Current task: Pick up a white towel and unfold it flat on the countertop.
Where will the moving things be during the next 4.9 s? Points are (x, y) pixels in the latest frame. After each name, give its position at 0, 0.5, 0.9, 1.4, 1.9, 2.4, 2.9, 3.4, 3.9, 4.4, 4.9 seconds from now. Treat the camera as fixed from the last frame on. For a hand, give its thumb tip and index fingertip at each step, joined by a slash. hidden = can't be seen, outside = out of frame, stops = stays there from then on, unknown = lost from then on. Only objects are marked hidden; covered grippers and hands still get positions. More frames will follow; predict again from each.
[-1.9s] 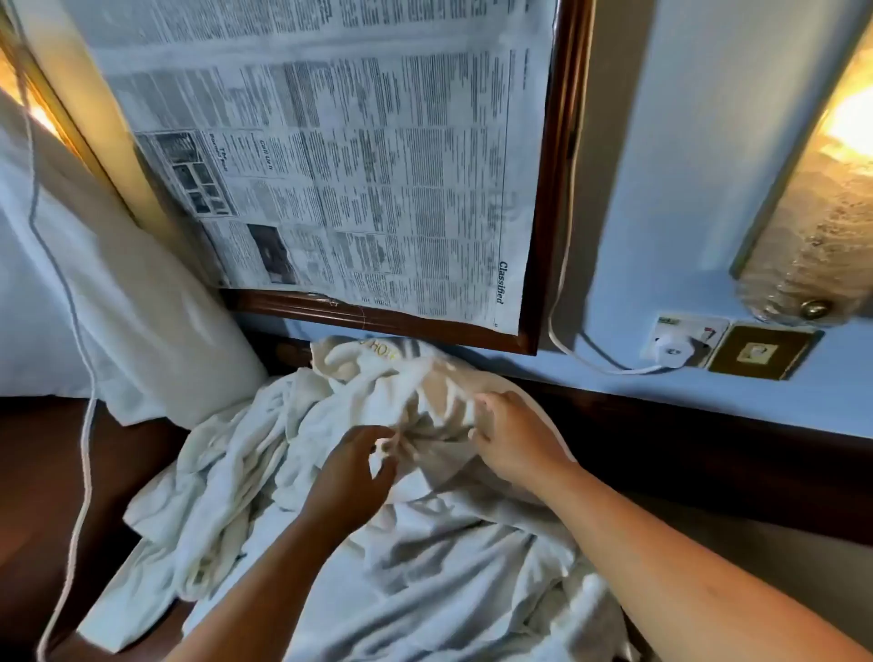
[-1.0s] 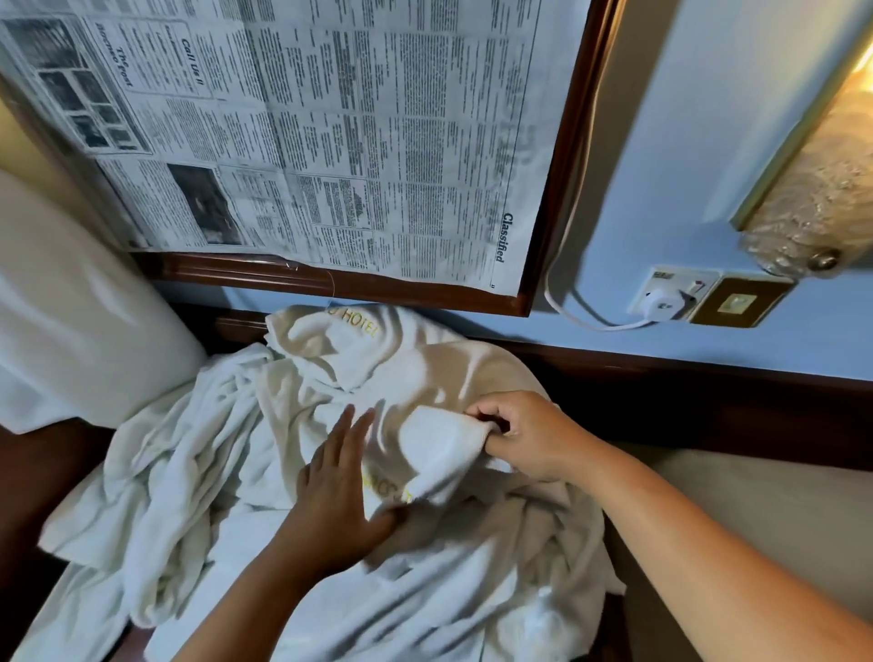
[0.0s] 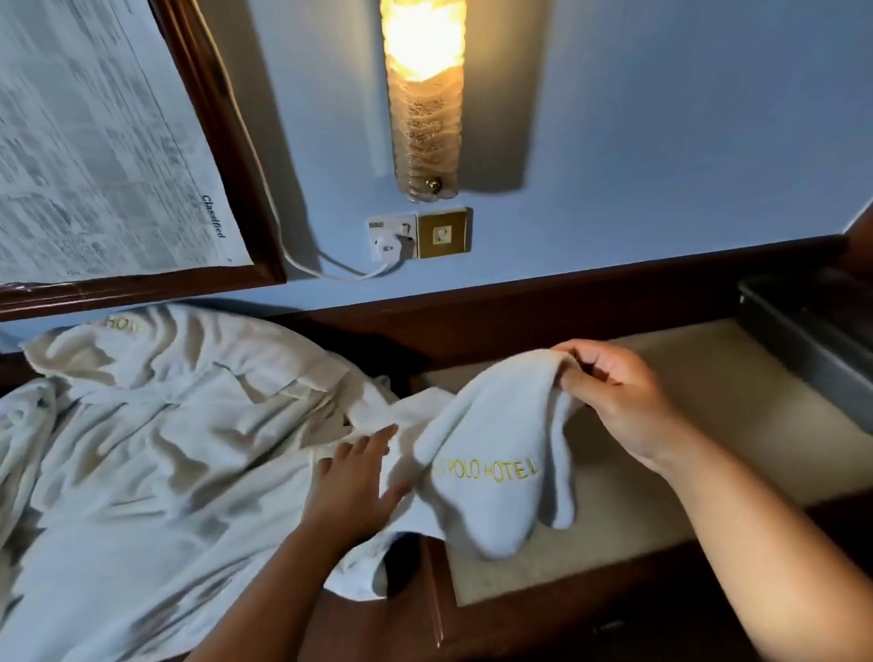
white hotel towel: (423, 485) (406, 547) (477, 535) (483, 485) (555, 489) (603, 494) outside outside outside outside outside
left hand: (412, 481)/(393, 415) (468, 497)/(483, 515) (490, 434)/(501, 432) (528, 587)/(505, 498) (632, 477)/(636, 465) (547, 533)/(546, 515) outside outside outside outside (851, 578)/(856, 598)
right hand: (552, 372)/(535, 373) (632, 452)/(613, 413) (521, 513)/(532, 466) (715, 400)/(706, 398) (665, 517)/(642, 449) (835, 410)/(817, 397) outside outside outside outside outside

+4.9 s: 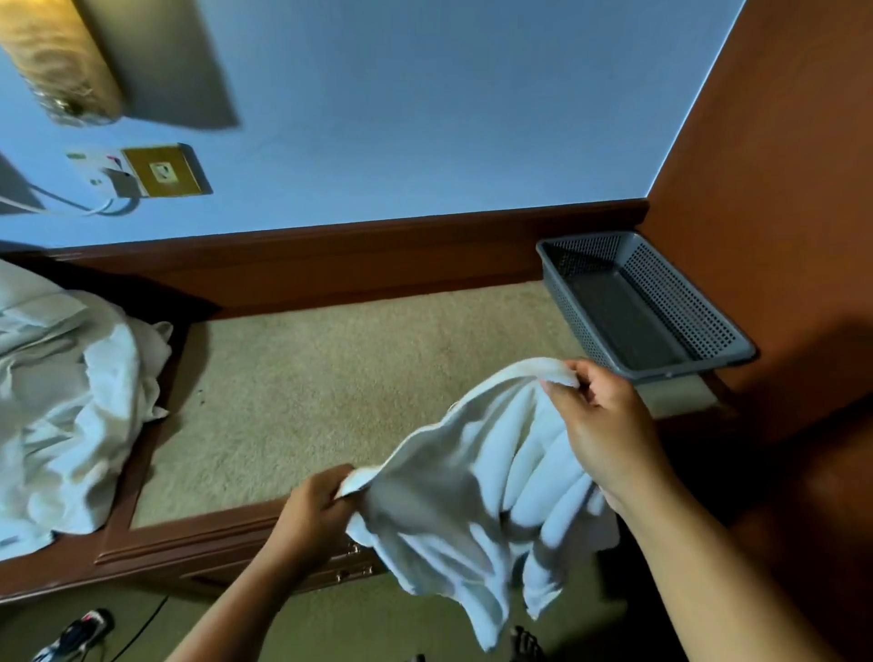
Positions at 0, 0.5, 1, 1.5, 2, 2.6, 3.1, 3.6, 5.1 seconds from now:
white hotel towel: (484, 485) (472, 573) (415, 547) (394, 505) (385, 479) (382, 533) (440, 491) (438, 496) (431, 529)
left hand: (364, 484)/(366, 502) (497, 514)/(506, 463) (412, 430)/(415, 446) (383, 392)/(387, 404) (343, 348)/(352, 364) (419, 409)/(427, 395) (324, 422)/(317, 434) (367, 382)/(392, 376) (410, 407)/(431, 408)
right hand: (541, 375)/(541, 380) (477, 444)/(475, 415) (461, 493)/(462, 463) (447, 484)/(457, 443) (504, 417)/(499, 435) (416, 452)/(412, 376) (504, 402)/(495, 397) (506, 401)/(510, 395) (424, 423)/(430, 423)

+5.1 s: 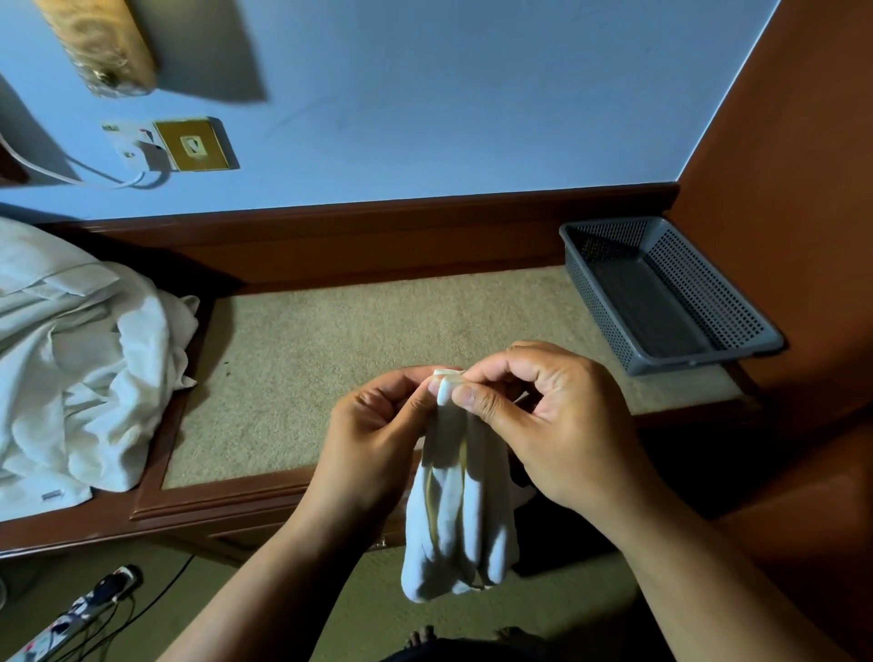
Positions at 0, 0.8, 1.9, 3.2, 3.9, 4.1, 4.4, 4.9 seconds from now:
white hotel towel: (458, 491) (440, 512) (473, 496) (407, 480) (438, 486) (461, 486) (463, 488) (383, 455)
left hand: (440, 375)/(459, 378) (462, 347)/(499, 340) (437, 351)/(468, 365) (258, 333)/(296, 340) (423, 458)/(422, 421) (450, 461)/(447, 449) (416, 451)/(402, 478) (402, 346)/(343, 354)
right hand: (455, 390)/(461, 390) (443, 447)/(485, 424) (496, 409)/(522, 406) (540, 488)/(574, 493) (468, 421)/(494, 436) (470, 412)/(504, 412) (508, 375)/(550, 390) (520, 408)/(556, 415)

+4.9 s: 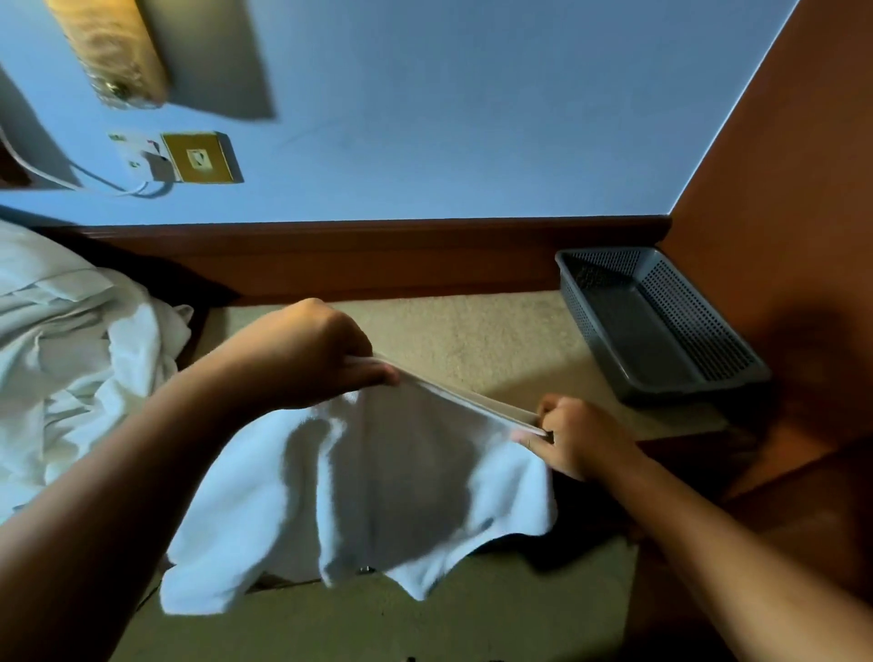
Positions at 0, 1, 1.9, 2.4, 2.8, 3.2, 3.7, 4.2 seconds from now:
white hotel towel: (375, 478) (347, 501) (333, 504) (353, 486) (349, 485) (367, 512) (408, 525) (391, 405)
left hand: (401, 369)/(340, 373) (402, 381)/(411, 377) (386, 381)/(389, 375) (290, 392)/(274, 351) (196, 437)/(185, 430) (141, 510)/(140, 516) (193, 544)/(196, 520) (156, 351)/(174, 322)
right hand: (514, 433)/(550, 442) (378, 455)/(404, 397) (387, 442)/(389, 434) (465, 432)/(460, 423) (529, 386)/(522, 380) (569, 455)/(571, 446) (584, 472)/(585, 463) (522, 311)/(525, 302)

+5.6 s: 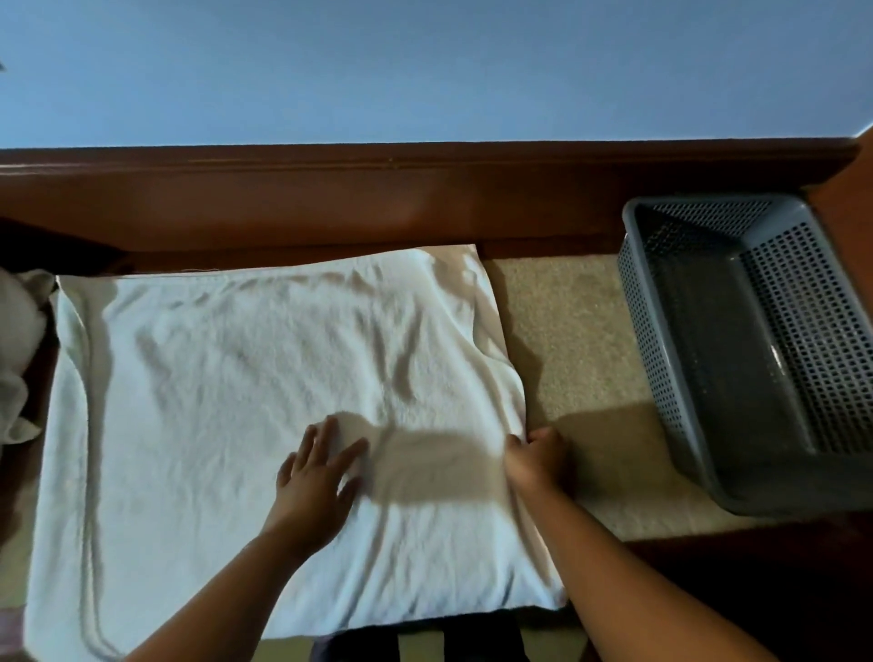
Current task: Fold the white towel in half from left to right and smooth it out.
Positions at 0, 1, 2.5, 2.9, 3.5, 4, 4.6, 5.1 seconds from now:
white hotel towel: (286, 444) (341, 459) (336, 443) (343, 460) (350, 458) (271, 471) (224, 488) (213, 496)
left hand: (356, 476)/(362, 436) (458, 491)/(462, 449) (473, 483)/(471, 453) (448, 581)/(442, 525) (233, 631)/(227, 574) (30, 654)/(22, 624) (29, 603)/outside (3, 654)/outside
right hand: (511, 438)/(522, 442) (561, 492)/(571, 481) (533, 439)/(555, 443) (567, 471)/(581, 448) (363, 556)/(361, 504) outside/(139, 604) (79, 641)/(90, 584) (61, 648)/(75, 593)

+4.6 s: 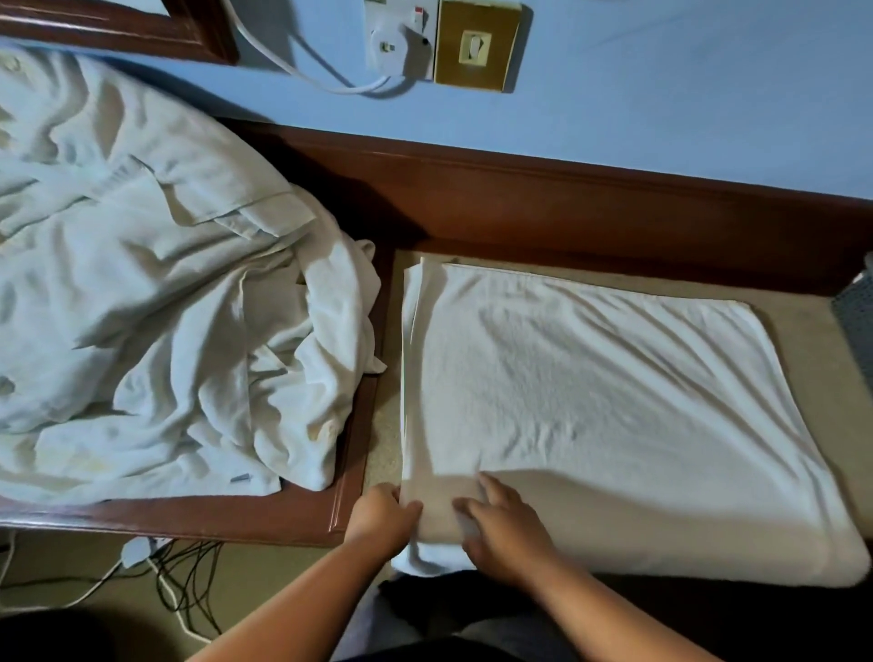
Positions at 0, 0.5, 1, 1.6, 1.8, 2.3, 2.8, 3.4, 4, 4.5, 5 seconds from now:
white hotel towel: (607, 423) (604, 427) (605, 426) (600, 425) (595, 421) (591, 410) (579, 381) (569, 353) (572, 380) (584, 406) (590, 417)
left hand: (417, 499)/(403, 510) (405, 535)/(392, 530) (390, 536)/(395, 538) (378, 544)/(371, 553) (351, 534)/(346, 546) (394, 461)/(382, 445) (411, 332)/(400, 338) (394, 272)/(402, 273) (392, 268)/(393, 271) (410, 431)/(387, 412) (386, 483)/(377, 484)
right hand: (471, 533)/(454, 493) (462, 535)/(448, 497) (457, 529)/(441, 498) (440, 528)/(424, 491) (442, 518)/(423, 483) (441, 484)/(424, 451) (469, 388)/(456, 353) (453, 334)/(435, 299) (463, 354)/(448, 316) (466, 442)/(447, 401) (461, 506)/(434, 461)

